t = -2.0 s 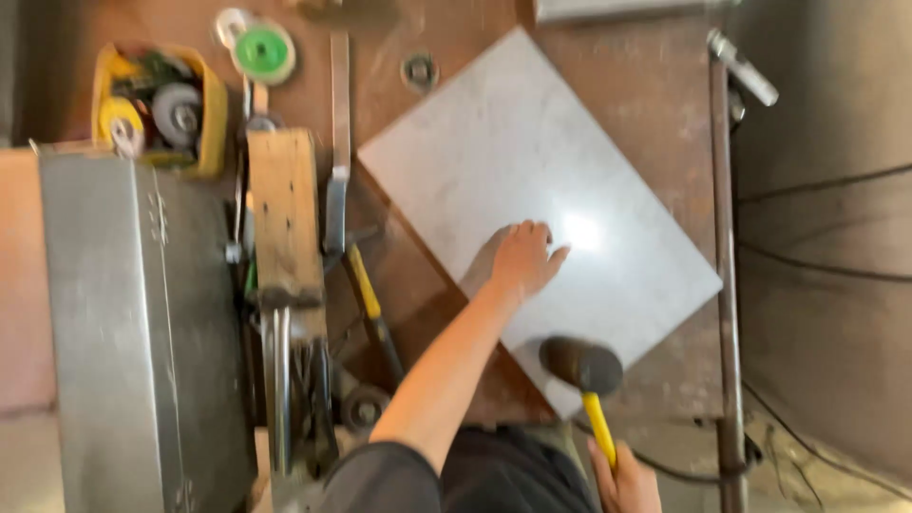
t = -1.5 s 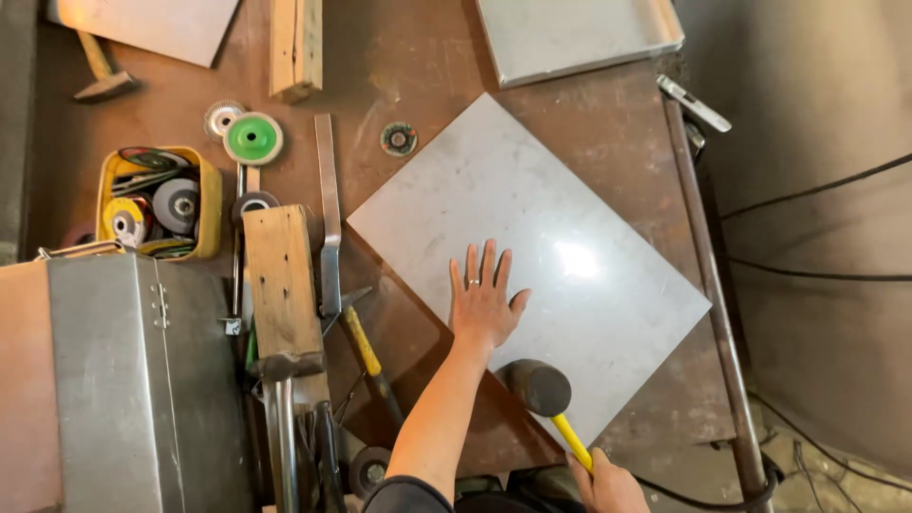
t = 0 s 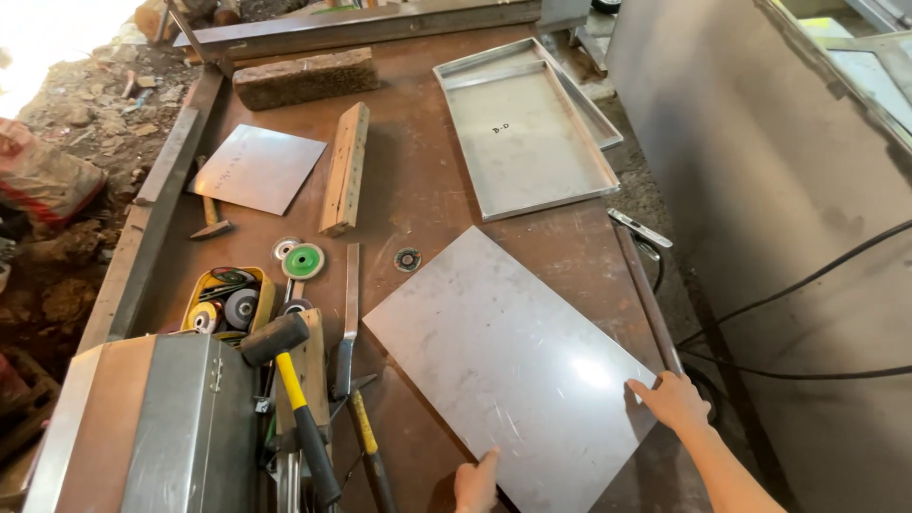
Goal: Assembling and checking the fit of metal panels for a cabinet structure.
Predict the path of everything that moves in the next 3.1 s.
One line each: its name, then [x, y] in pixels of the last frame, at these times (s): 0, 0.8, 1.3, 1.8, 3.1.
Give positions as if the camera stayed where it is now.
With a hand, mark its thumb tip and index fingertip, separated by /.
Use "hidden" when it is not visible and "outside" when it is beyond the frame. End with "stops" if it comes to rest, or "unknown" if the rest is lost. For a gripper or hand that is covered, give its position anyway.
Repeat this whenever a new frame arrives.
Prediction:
plain steel door panel with folded edges: [513, 370] [507, 378] [521, 364] [592, 324] [562, 276]
left hand: [494, 449]/[488, 469] [472, 437]/[479, 454] [510, 398]/[510, 403] [615, 320]/[626, 339] [669, 418]/[580, 325]
right hand: [633, 386]/[661, 391] [595, 401]/[634, 366] [631, 428]/[635, 405] [652, 468]/[660, 435] [621, 408]/[600, 380]

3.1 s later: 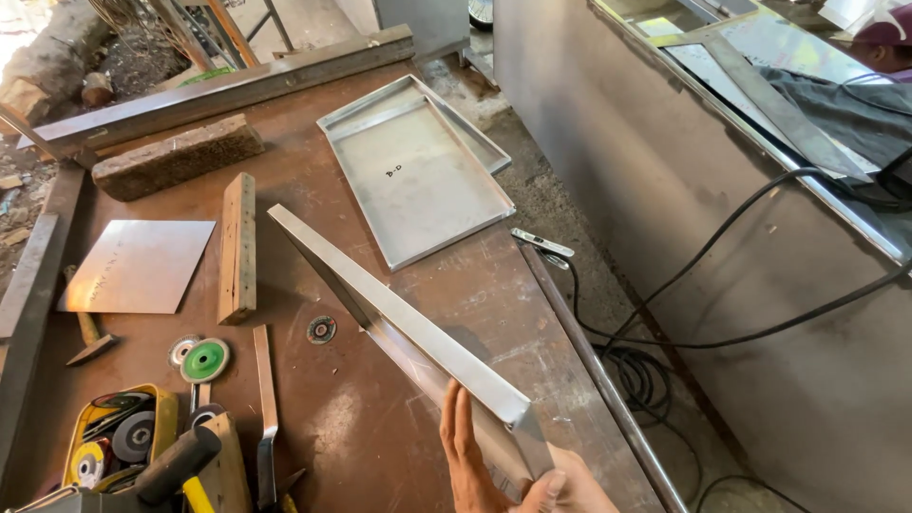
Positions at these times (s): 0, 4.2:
marked steel door panel with folded edges: [415, 174] outside
right hand: [521, 465]/[503, 434] outside

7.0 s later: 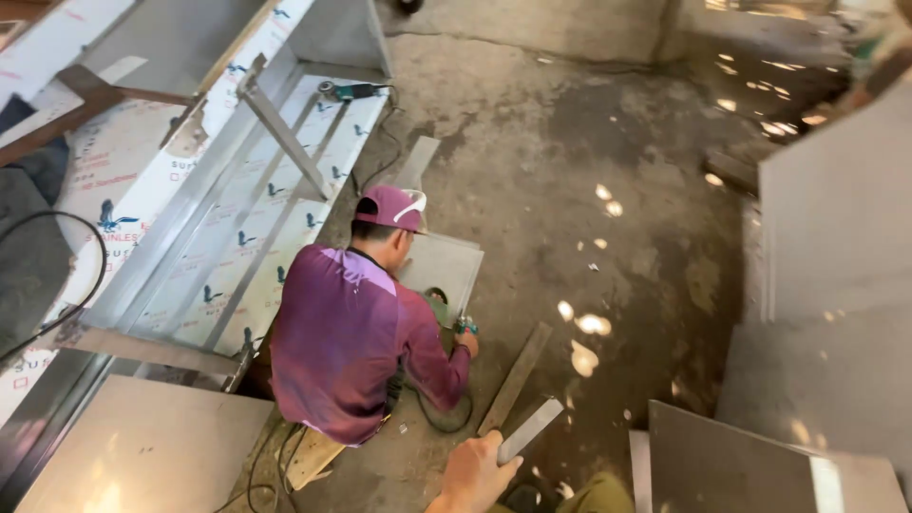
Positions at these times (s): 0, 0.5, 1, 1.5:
plain steel door panel with folded edges: [524, 433] [552, 239] [523, 138] [470, 21]
left hand: [517, 456]/[492, 452] [556, 255]/[537, 258] [532, 146]/[519, 156] [481, 25]/[472, 36]

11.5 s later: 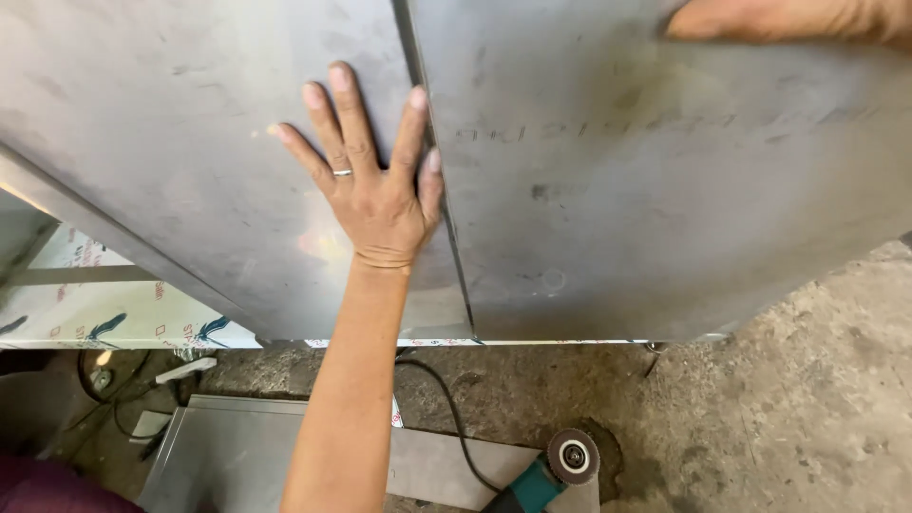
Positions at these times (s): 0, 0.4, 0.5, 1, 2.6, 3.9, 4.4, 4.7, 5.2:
plain steel door panel with folded edges: [249, 164] [207, 166] [208, 164] [249, 176] [378, 213] [289, 184] [272, 194] [245, 189] [200, 171]
marked steel door panel with folded edges: hidden [617, 156] [619, 153] [654, 155] [621, 104] [654, 163] [626, 178] [623, 175] [627, 143]
left hand: [423, 146]/[417, 92] [424, 154]/[415, 100] [422, 154]/[412, 99] [407, 159]/[401, 109] [429, 152]/[397, 151] [433, 156]/[414, 134] [425, 154]/[412, 141] [429, 161]/[422, 160] [432, 179]/[408, 155]

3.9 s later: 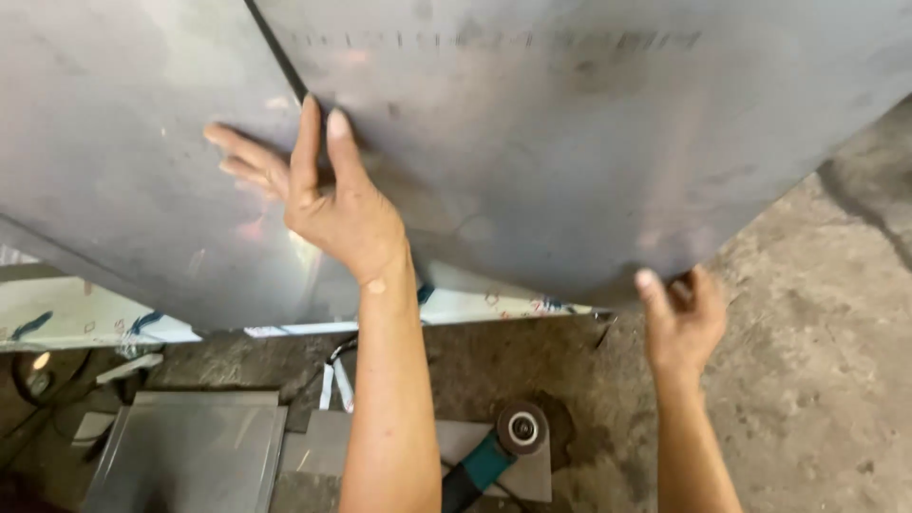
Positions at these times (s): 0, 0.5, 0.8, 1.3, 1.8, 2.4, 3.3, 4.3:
plain steel door panel with folded edges: [171, 164] [145, 174] [106, 168] [57, 150] [95, 160] [43, 147] [84, 141] [186, 153]
marked steel door panel with folded edges: [570, 135] [543, 152] [537, 148] [543, 116] [540, 124] [531, 129] [519, 99] [499, 94]
left hand: [335, 132]/[313, 109] [318, 129]/[309, 116] [321, 135]/[320, 136] [335, 156]/[308, 132] [379, 161]/[346, 144] [330, 171]/[336, 173] [331, 165]/[324, 166] [327, 159]/[328, 170]
right hand: [640, 280]/[667, 267] [690, 252]/[685, 263] [712, 248]/[685, 274] [710, 257]/[681, 278] [714, 256]/[701, 238] [717, 247]/[687, 289] [667, 235]/[689, 231] [629, 274]/[654, 272]

